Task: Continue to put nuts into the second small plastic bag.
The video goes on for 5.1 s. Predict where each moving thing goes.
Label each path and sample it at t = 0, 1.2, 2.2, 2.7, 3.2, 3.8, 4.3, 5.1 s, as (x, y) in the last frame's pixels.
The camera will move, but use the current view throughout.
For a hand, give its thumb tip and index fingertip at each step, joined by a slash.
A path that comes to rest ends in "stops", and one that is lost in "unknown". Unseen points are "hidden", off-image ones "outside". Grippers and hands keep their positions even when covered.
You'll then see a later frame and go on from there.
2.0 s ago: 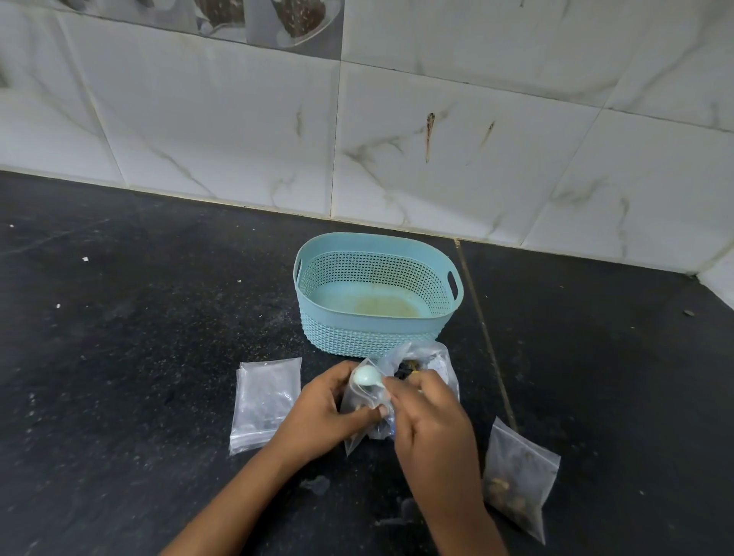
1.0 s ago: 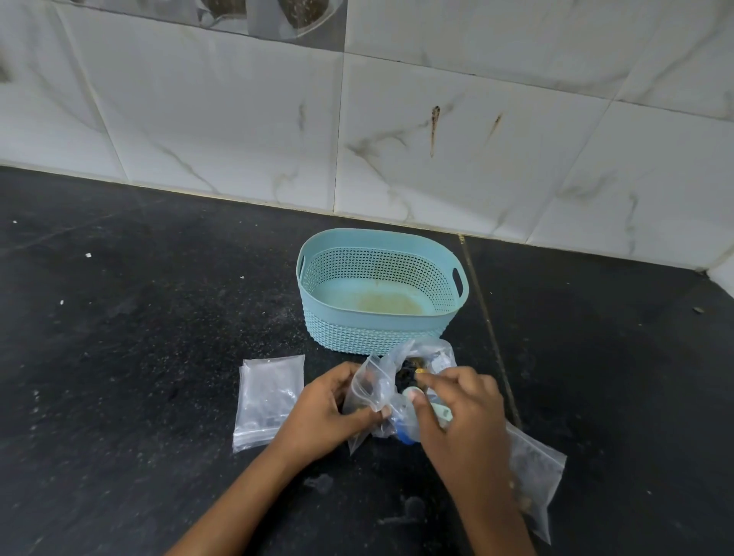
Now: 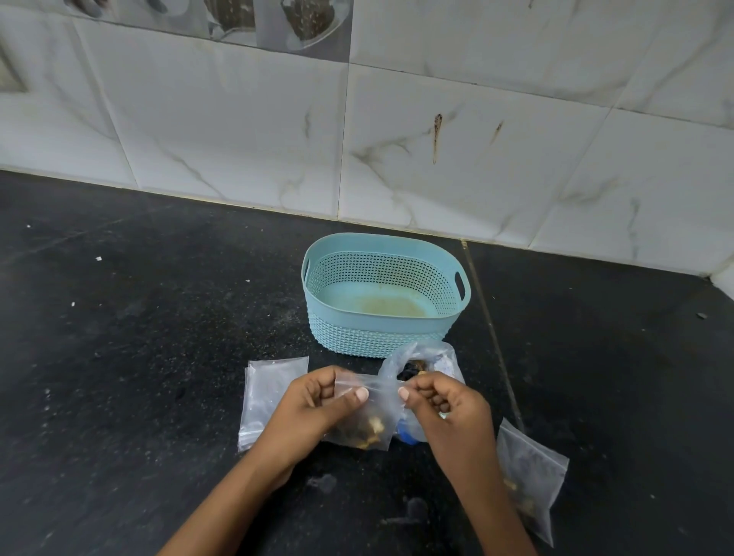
small clear zip bag: (365, 412) (387, 423) (382, 424) (380, 420) (373, 426) (371, 426) (366, 427) (505, 504)
left hand: (367, 396)/(371, 393) (386, 399)/(380, 397) (371, 398)/(369, 401) (366, 387)/(362, 386) (371, 392)/(372, 391) (359, 389)/(366, 388) (366, 399)/(372, 394) (494, 465)/(511, 479)
right hand: (402, 391)/(400, 395) (399, 399)/(400, 400) (388, 401)/(386, 403) (384, 393)/(381, 396) (376, 392)/(375, 392) (383, 400)/(385, 403) (384, 409)/(387, 412) (541, 471)/(543, 487)

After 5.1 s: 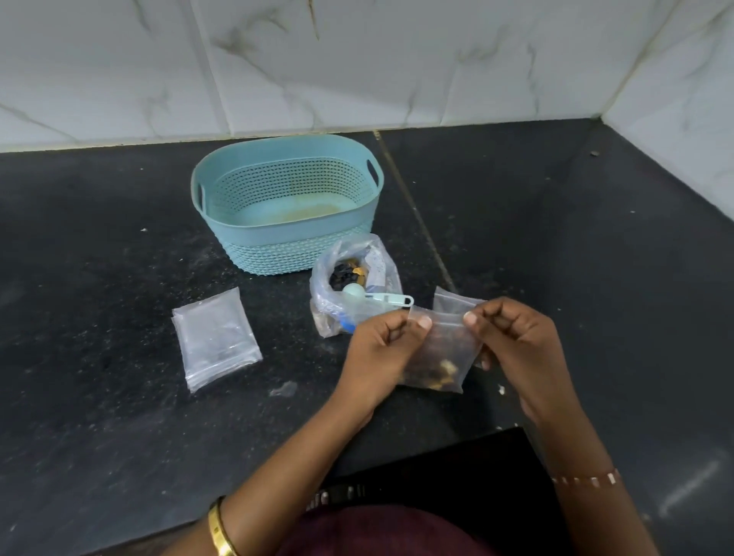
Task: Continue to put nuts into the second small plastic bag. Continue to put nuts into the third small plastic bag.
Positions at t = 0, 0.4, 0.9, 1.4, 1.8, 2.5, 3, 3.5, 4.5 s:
small clear zip bag: (440, 350) (458, 341) (453, 323) stops
small clear zip bag: (216, 338) (216, 338) (216, 338) (215, 325) (218, 325) (229, 320) (255, 334) (264, 324) (285, 308)
left hand: (426, 323)/(442, 328) (439, 349)/(451, 325) (402, 338)/(409, 306) (231, 356)/(246, 341) (230, 358)/(235, 359) (239, 329)/(241, 333) (240, 306)/(241, 312) (251, 292)/(256, 288) (272, 313)/(290, 268)
right hand: (466, 314)/(468, 326) (479, 322)/(478, 312) (465, 283)/(459, 267) (249, 348)/(239, 338) (245, 348)/(247, 353) (232, 327)/(239, 328) (260, 293)/(262, 306) (265, 293)/(269, 293) (304, 277)/(295, 281)

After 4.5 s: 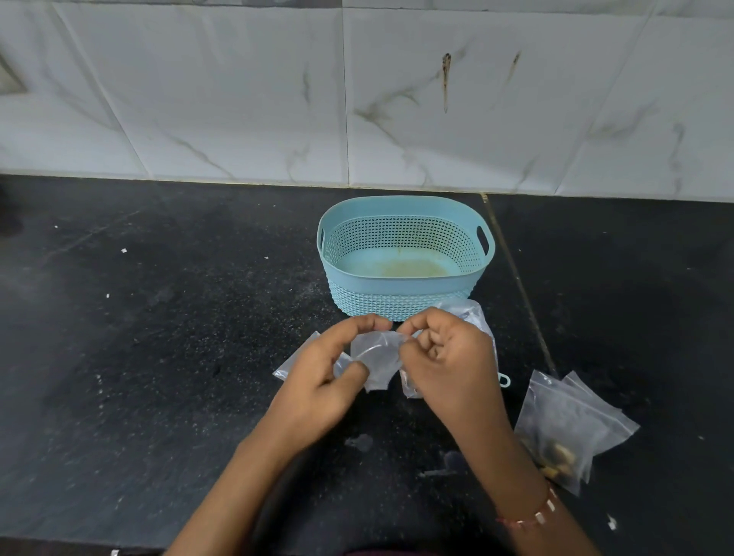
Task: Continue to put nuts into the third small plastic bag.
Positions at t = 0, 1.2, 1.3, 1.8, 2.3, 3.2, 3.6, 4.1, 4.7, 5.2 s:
small mint-green measuring spoon: (502, 379) (462, 341) (459, 351) (472, 337) (453, 332) (460, 330) (457, 333) (451, 342) (454, 346) (468, 340)
small clear zip bag: (376, 358) (398, 379) (399, 376) (405, 371) (409, 372) (413, 370) (412, 370) (412, 369) (415, 371) (404, 367)
left hand: (375, 369)/(398, 327) (412, 375)/(421, 363) (411, 374)/(420, 365) (417, 373)/(427, 358) (423, 370)/(434, 355) (430, 366)/(436, 352) (434, 368)/(434, 352) (427, 369)/(433, 352) (433, 376)/(433, 354) (425, 381)/(422, 348)
right hand: (407, 337)/(399, 340) (475, 348)/(478, 353) (471, 347)/(474, 351) (490, 340)/(477, 324) (479, 363)/(461, 347) (476, 336)/(460, 325) (470, 341)/(455, 335) (462, 341)/(447, 338) (474, 351)/(459, 343) (495, 347)/(479, 339)

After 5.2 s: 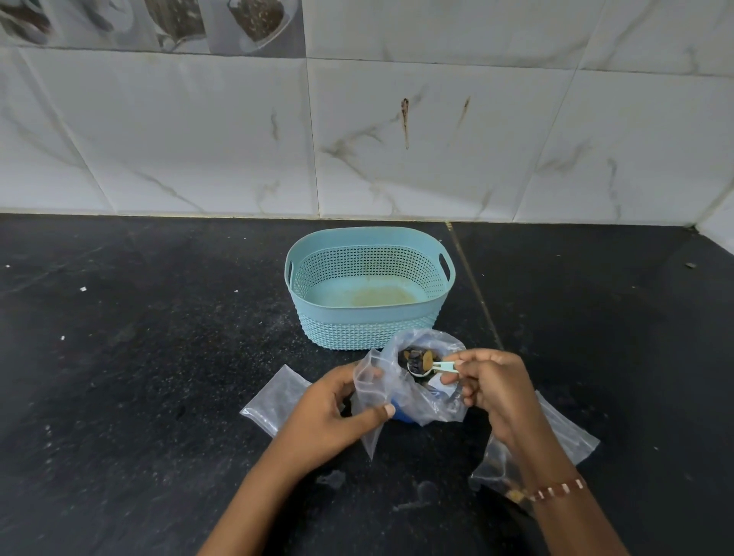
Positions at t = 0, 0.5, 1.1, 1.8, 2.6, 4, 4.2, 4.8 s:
small mint-green measuring spoon: (435, 366) (430, 360) (391, 379) (433, 360) (423, 377) (444, 359) (446, 361) (388, 376)
small clear zip bag: (370, 398) (373, 407) (371, 407) (376, 419) (379, 402) stops
left hand: (393, 410)/(389, 377) (397, 423)/(392, 379) (393, 422)/(391, 384) (389, 424)/(394, 399) (395, 407)/(397, 385) (397, 409)/(396, 379) stops
right hand: (461, 371)/(445, 365) (456, 362)/(441, 358) (432, 385)/(405, 381) (457, 380)/(438, 362) (434, 372)/(419, 364) (466, 364)/(454, 358) (468, 367)/(456, 361) (427, 379)/(402, 372)

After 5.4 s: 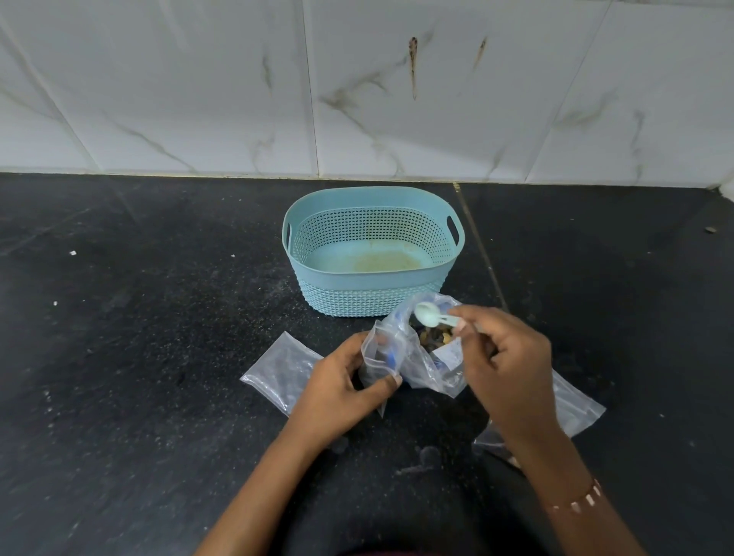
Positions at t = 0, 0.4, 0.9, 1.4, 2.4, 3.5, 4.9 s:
small mint-green measuring spoon: (442, 318) (436, 323) (422, 324) (433, 341) (458, 335) (395, 342) hidden
small clear zip bag: (382, 363) (378, 365) (385, 367) (388, 364) (392, 355) (391, 358) (398, 362)
left hand: (398, 378)/(396, 343) (392, 374)/(394, 346) (400, 370)/(407, 352) (404, 365)/(405, 349) (401, 367)/(405, 336) (408, 375)/(398, 337) (383, 352)/(379, 346)
right hand: (467, 324)/(452, 310) (463, 352)/(444, 338) (444, 360)/(428, 342) (444, 338)/(427, 330) (479, 340)/(466, 334) (436, 348)/(410, 340) (427, 331)/(426, 334)

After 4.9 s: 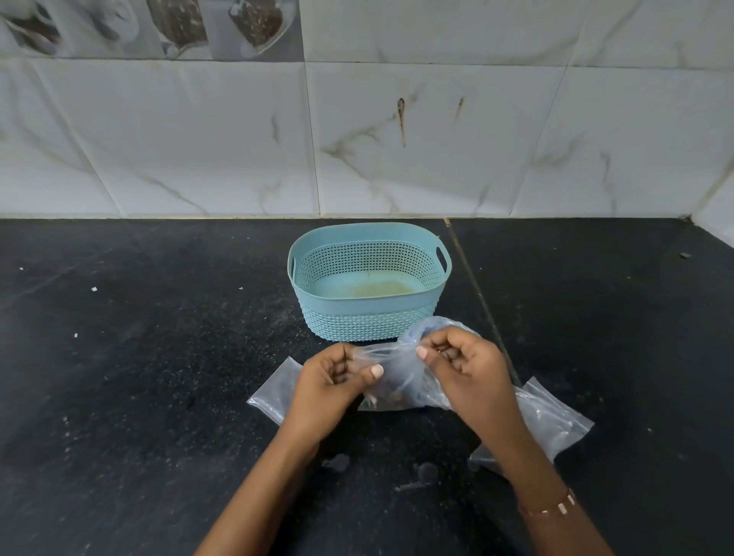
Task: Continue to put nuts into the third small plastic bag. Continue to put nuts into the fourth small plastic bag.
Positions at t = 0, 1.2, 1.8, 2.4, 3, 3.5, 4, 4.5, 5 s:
small clear zip bag: (392, 377) (396, 367) (413, 372) (508, 437) (538, 445) (531, 442) stops
small clear zip bag: (279, 392) (279, 392) (279, 392) (279, 392) (279, 392) (279, 392) (292, 388) (292, 384) (349, 360)
left hand: (380, 370)/(376, 365) (390, 351)/(388, 350) (390, 334)/(397, 344) (492, 399)/(505, 400) (517, 438)/(532, 429) (462, 409)/(471, 376) (318, 400)/(329, 399) (310, 388)/(312, 404) (348, 374)/(351, 382)
right hand: (419, 349)/(417, 350) (402, 342)/(405, 343) (421, 345)/(417, 346) (523, 400)/(516, 404) (557, 437)/(552, 430) (545, 382)/(542, 360) (346, 394)/(331, 383) (343, 387)/(336, 387) (363, 369)/(366, 383)

